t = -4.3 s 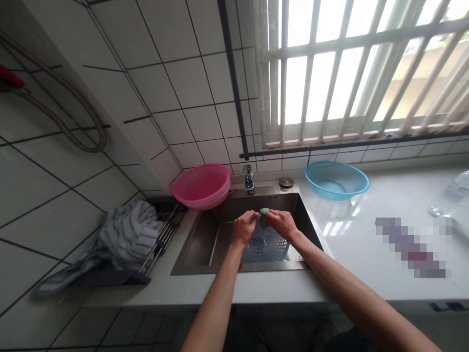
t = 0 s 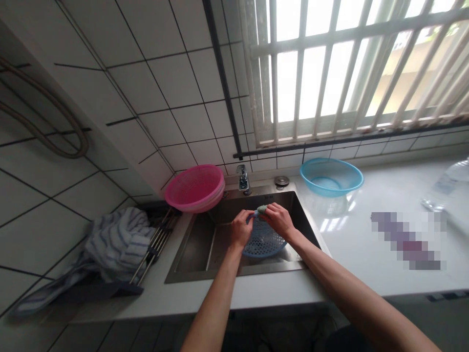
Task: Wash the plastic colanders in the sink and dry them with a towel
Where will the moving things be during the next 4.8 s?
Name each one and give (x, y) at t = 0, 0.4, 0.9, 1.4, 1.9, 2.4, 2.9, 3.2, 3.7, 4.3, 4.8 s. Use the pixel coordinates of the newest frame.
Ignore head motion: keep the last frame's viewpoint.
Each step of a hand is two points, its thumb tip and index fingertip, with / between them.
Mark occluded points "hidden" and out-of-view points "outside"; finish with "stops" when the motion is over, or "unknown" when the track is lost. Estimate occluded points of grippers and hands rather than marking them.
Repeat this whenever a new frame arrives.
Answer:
small green sponge: (262, 210) (262, 212) (264, 213) (267, 208) (268, 206) (265, 206) (264, 207) (273, 207) (271, 204) stops
right hand: (263, 214)/(265, 214) (263, 216)/(265, 217) (265, 217)/(267, 218) (266, 215)/(266, 216) (268, 211)/(268, 213) (269, 211)/(267, 213) (266, 213)/(267, 215) (273, 212)/(275, 214) (271, 210)/(271, 212) (268, 211)/(267, 213) (270, 209)/(271, 211)

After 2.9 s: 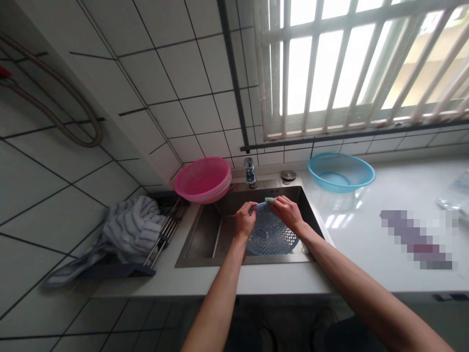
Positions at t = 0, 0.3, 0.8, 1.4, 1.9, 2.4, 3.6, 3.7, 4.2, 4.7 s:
small green sponge: (270, 200) (278, 201) (277, 198) (273, 200) (276, 198) (269, 203) (275, 202) (275, 201) (268, 202) (281, 198)
left hand: (255, 208)/(259, 206) (252, 208)/(255, 205) (250, 207)/(252, 206) (255, 210)/(258, 207) (254, 207)/(255, 208) (255, 209)/(258, 210) (253, 208)/(255, 208) (254, 208)/(256, 208) (254, 207)/(255, 207) (247, 205)/(247, 205)
right hand: (271, 206)/(272, 208) (278, 206)/(280, 208) (277, 203)/(277, 205) (274, 204)/(273, 207) (275, 203)/(276, 205) (270, 208)/(269, 209) (274, 204)/(278, 199) (274, 205)/(276, 199) (272, 205)/(265, 201) (281, 201)/(278, 199)

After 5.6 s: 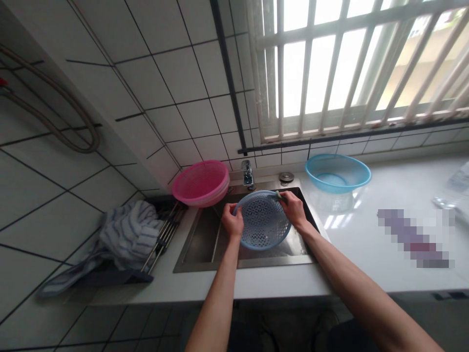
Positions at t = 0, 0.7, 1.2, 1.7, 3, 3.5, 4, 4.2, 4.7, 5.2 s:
gray-blue plastic colander: (262, 220) (265, 231) (265, 236) (263, 222) (263, 224) (265, 229) (266, 232) (268, 231) (267, 238) (267, 234)
small green sponge: (280, 196) (273, 204) (264, 207) (275, 198) (278, 199) (270, 203) (269, 204) (270, 203) (264, 210) (264, 205)
left hand: (241, 207)/(240, 207) (250, 209)/(253, 204) (258, 211)/(263, 208) (241, 205)/(241, 203) (247, 205)/(243, 202) (256, 209)/(255, 199) (254, 210)/(258, 204) (255, 211)/(260, 205) (260, 214)/(266, 210) (255, 210)/(259, 206)
right hand: (280, 200)/(277, 198) (275, 206)/(274, 208) (267, 211)/(264, 212) (277, 201)/(275, 200) (278, 202)/(278, 202) (274, 208)/(271, 207) (275, 208)/(271, 207) (275, 208)/(270, 207) (268, 213)/(265, 215) (269, 208)/(266, 206)

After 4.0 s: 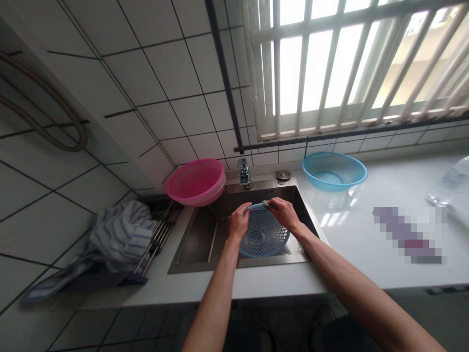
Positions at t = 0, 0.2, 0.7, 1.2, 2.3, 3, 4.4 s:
left hand: (251, 209)/(254, 203) (252, 210)/(256, 204) (256, 213)/(262, 209) (252, 209)/(256, 205) (254, 211)/(254, 201) (248, 206)/(248, 202) (251, 209)/(255, 204)
right hand: (272, 207)/(267, 206) (271, 207)/(266, 206) (264, 212)/(262, 214) (266, 207)/(263, 205) (271, 206)/(268, 206) (270, 202)/(267, 202) (273, 206)/(270, 206)

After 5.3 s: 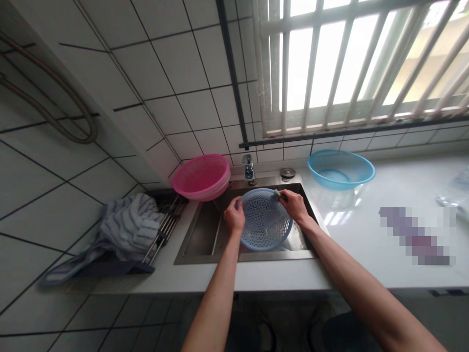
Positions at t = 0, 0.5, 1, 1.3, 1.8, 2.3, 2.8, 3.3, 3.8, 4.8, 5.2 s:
gray-blue plastic colander: (265, 220) (263, 215) (264, 225) (268, 232) (266, 227) (261, 213) (263, 221) (264, 227) (267, 232) (264, 226) (263, 218)
small green sponge: (277, 194) (278, 194) (273, 201) (264, 205) (268, 200) (282, 193) (276, 199) (271, 203) (263, 204) (267, 201) (278, 196)
left hand: (241, 201)/(242, 198) (246, 205)/(244, 195) (249, 205)/(256, 199) (259, 209)/(267, 205) (252, 205)/(255, 200) (237, 203)/(233, 195) (246, 203)/(244, 191) (252, 205)/(256, 201) (258, 208)/(262, 204) (254, 206)/(259, 201) (241, 202)/(241, 198)
right hand: (280, 198)/(277, 196) (280, 198)/(276, 196) (276, 204)/(273, 204) (268, 210)/(265, 211) (272, 203)/(270, 202) (283, 196)/(283, 195) (278, 202)/(276, 201) (274, 206)/(272, 206) (268, 208)/(266, 208) (272, 205)/(270, 204) (280, 200)/(277, 196)

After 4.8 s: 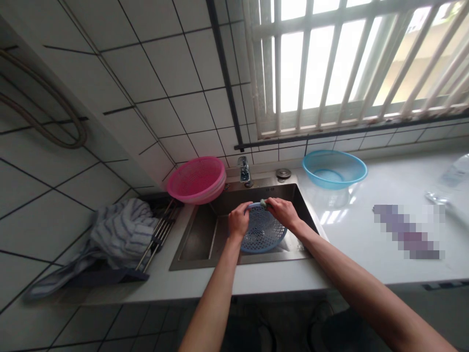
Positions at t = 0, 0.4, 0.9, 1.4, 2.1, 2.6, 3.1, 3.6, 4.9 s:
small green sponge: (263, 202) (274, 197) (274, 197) (273, 200) (260, 205) (270, 196) (273, 197) (262, 201) (281, 191)
left hand: (250, 208)/(255, 203) (237, 204)/(237, 201) (244, 205)/(242, 197) (247, 204)/(243, 208) (254, 208)/(257, 204) (237, 204)/(237, 201) (244, 205)/(246, 201) (254, 206)/(258, 205) (236, 205)/(237, 204)
right hand: (268, 207)/(266, 206) (276, 201)/(272, 198) (277, 201)/(274, 198) (275, 203)/(273, 200) (265, 208)/(261, 205) (274, 201)/(270, 198) (275, 201)/(272, 199) (269, 206)/(264, 203) (286, 188)/(280, 192)

